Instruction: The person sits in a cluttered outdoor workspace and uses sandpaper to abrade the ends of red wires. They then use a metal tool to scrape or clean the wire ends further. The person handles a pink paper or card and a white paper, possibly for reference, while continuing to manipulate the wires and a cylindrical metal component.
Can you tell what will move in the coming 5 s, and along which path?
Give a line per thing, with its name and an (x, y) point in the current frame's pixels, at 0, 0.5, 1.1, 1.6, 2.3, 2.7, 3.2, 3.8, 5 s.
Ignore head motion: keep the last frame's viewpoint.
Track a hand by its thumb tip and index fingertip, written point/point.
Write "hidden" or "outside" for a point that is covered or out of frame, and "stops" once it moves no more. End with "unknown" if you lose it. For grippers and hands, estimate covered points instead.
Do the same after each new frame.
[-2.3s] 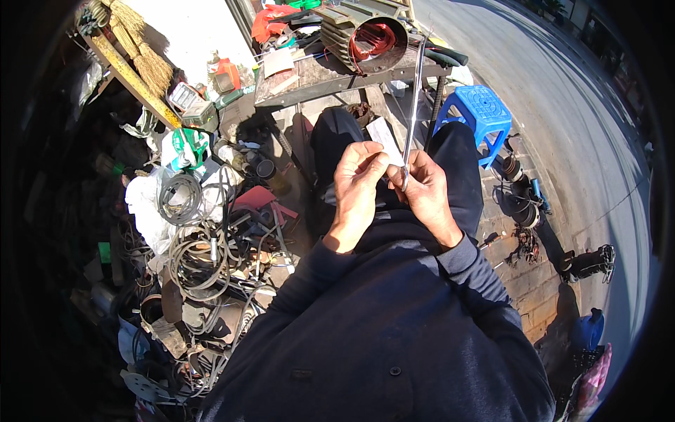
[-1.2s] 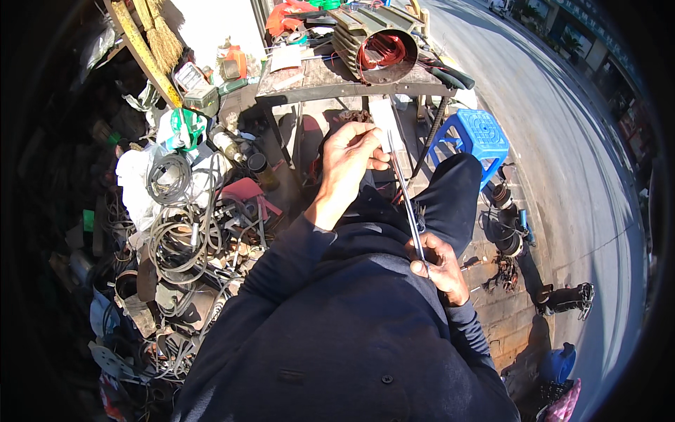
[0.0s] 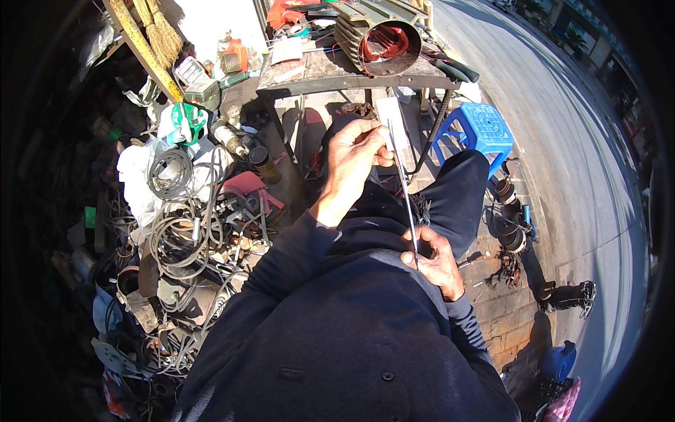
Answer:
long metal scissors: (407, 200) (406, 197) (403, 195) (404, 194) (405, 194) (405, 194) (406, 194) (398, 194) (458, 147)
white insulation paper strip: (392, 123) (391, 123) (392, 129) (392, 136) (398, 146) (399, 149) (400, 155) (381, 122) (413, 172)
left hand: (383, 131)/(385, 128) (381, 124)/(383, 124) (379, 125)/(383, 127) (379, 125)/(382, 127) (383, 128)/(385, 132) (386, 132)/(388, 137) (387, 136)/(389, 142) (371, 107)/(374, 110) (403, 176)/(404, 177)
right hand: (399, 258)/(407, 240) (399, 255)/(409, 244) (398, 256)/(408, 245) (396, 256)/(407, 243) (396, 256)/(408, 243) (396, 254)/(406, 242) (397, 254)/(406, 242) (402, 252)/(408, 244) (418, 172)/(424, 164)

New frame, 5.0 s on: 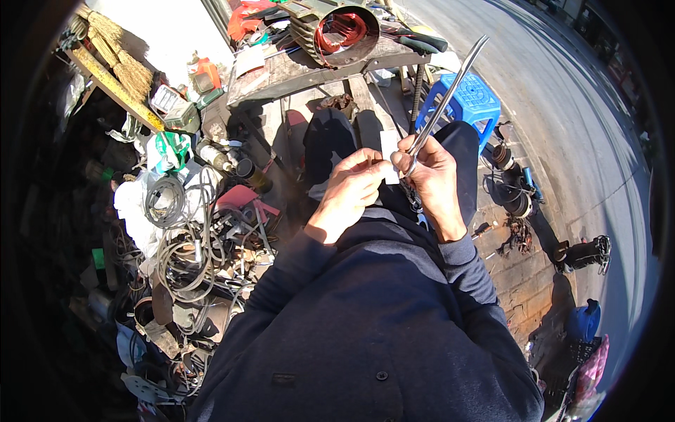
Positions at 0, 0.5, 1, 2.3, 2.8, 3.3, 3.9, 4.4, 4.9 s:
long metal scissors: (432, 121) (400, 175) (391, 185) (391, 184) (389, 183) (389, 183) (389, 183) (391, 182) (396, 172)
white insulation paper strip: (390, 156) (337, 112) (347, 107) (350, 111) (354, 119) (360, 127) (366, 137) (371, 145) (369, 150)
left hand: (381, 163)/(383, 163) (336, 121)/(337, 120) (347, 118)/(350, 120) (348, 118)/(349, 122) (349, 122)/(351, 125) (352, 124)/(354, 127) (352, 121)/(354, 125) (359, 126)/(361, 131) (358, 129)/(360, 135)
right hand: (395, 155)/(401, 146) (406, 240)/(411, 221) (400, 248)/(403, 228) (397, 245)/(402, 230) (395, 241)/(401, 229) (394, 241)/(400, 229) (394, 239)/(400, 227) (394, 239)/(401, 226) (398, 231)/(403, 224)

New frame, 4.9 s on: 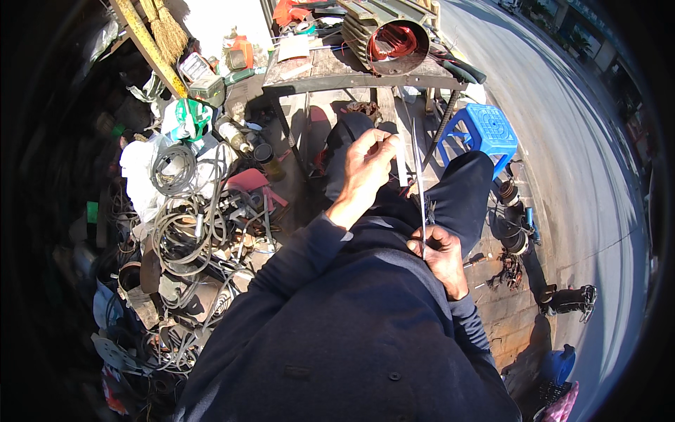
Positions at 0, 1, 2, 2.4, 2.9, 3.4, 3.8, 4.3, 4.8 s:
long metal scissors: (420, 188) (324, 40) stops
white insulation paper strip: (401, 161) (313, 183) (378, 149) (407, 144) (408, 145) (405, 156) stops
left hand: (394, 139)/(395, 146) (304, 166)/(300, 166) (355, 146)/(369, 146) (397, 135)/(400, 133) (402, 144)/(405, 137) (402, 153)/(404, 148) (403, 153)/(404, 152) (408, 150)/(402, 149) (410, 151)/(406, 154)
right hand: (409, 244)/(414, 239) (326, 58)/(332, 52) (390, 164)/(395, 158) (412, 157)/(420, 151) (411, 154)/(413, 154) (409, 160)/(412, 163) (409, 166)/(417, 171) stops

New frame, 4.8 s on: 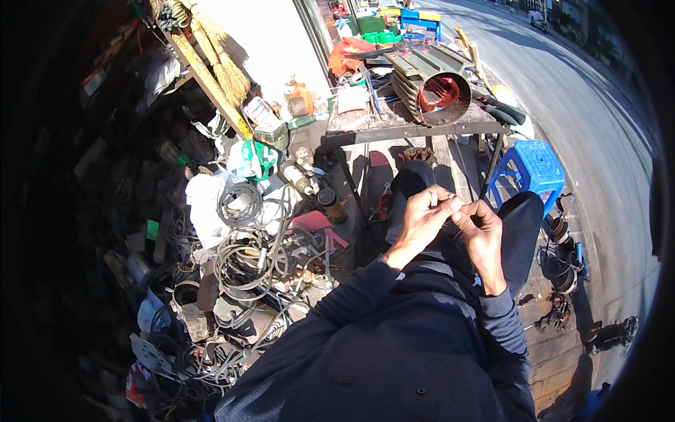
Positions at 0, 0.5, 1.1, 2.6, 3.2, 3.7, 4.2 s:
white insulation paper strip: (454, 205) (455, 198) (451, 197) (482, 177) (439, 114) (430, 111) (430, 109)
left hand: (457, 199)/(454, 202) (456, 189)/(447, 198) (454, 192)/(452, 196) (479, 166)/(475, 170) (442, 188)/(448, 199) (445, 208)/(447, 218) (446, 209)/(447, 219)
right hand: (455, 213)/(460, 218) (457, 213)/(462, 219) (462, 222)/(459, 216) (487, 182)/(488, 191) (449, 122)/(450, 127) (438, 118)/(441, 120) (436, 116)/(441, 118)

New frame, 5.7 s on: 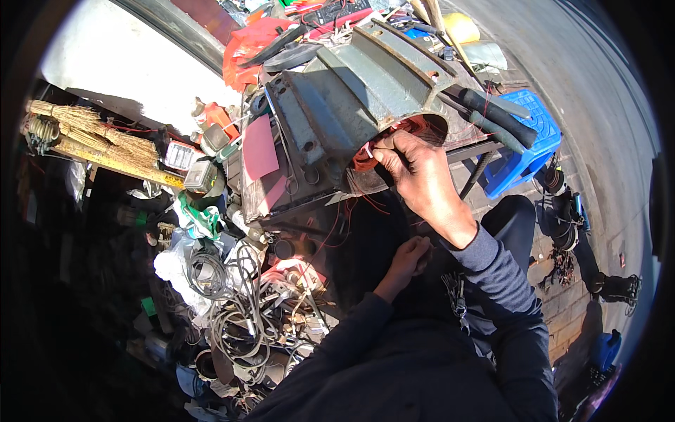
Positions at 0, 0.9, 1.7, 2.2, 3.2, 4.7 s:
left hand: (426, 238)/(430, 248) (430, 240)/(433, 249) (430, 239)/(434, 250) (427, 237)/(432, 249) (436, 231)/(442, 225) (442, 238)/(441, 234)
right hand: (378, 156)/(385, 153) (380, 154)/(392, 150) (387, 158)/(384, 147) (380, 155)/(380, 142) (443, 239)/(444, 234) (449, 247)/(454, 243)

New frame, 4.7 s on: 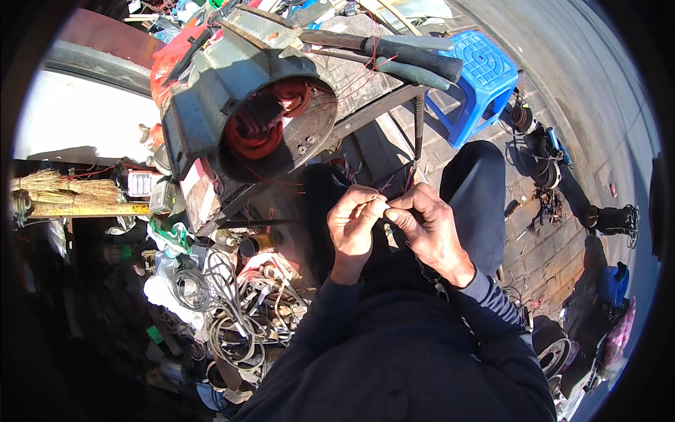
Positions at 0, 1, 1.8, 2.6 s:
white insulation paper strip: (384, 205) (372, 187) (362, 193) (289, 139)
left hand: (380, 205)/(378, 201) (374, 193)/(377, 190) (357, 194)/(357, 187) (344, 186)/(363, 188)
right hand: (389, 213)/(396, 208) (390, 213)/(399, 213) (372, 214)/(378, 214) (311, 153)/(316, 158)

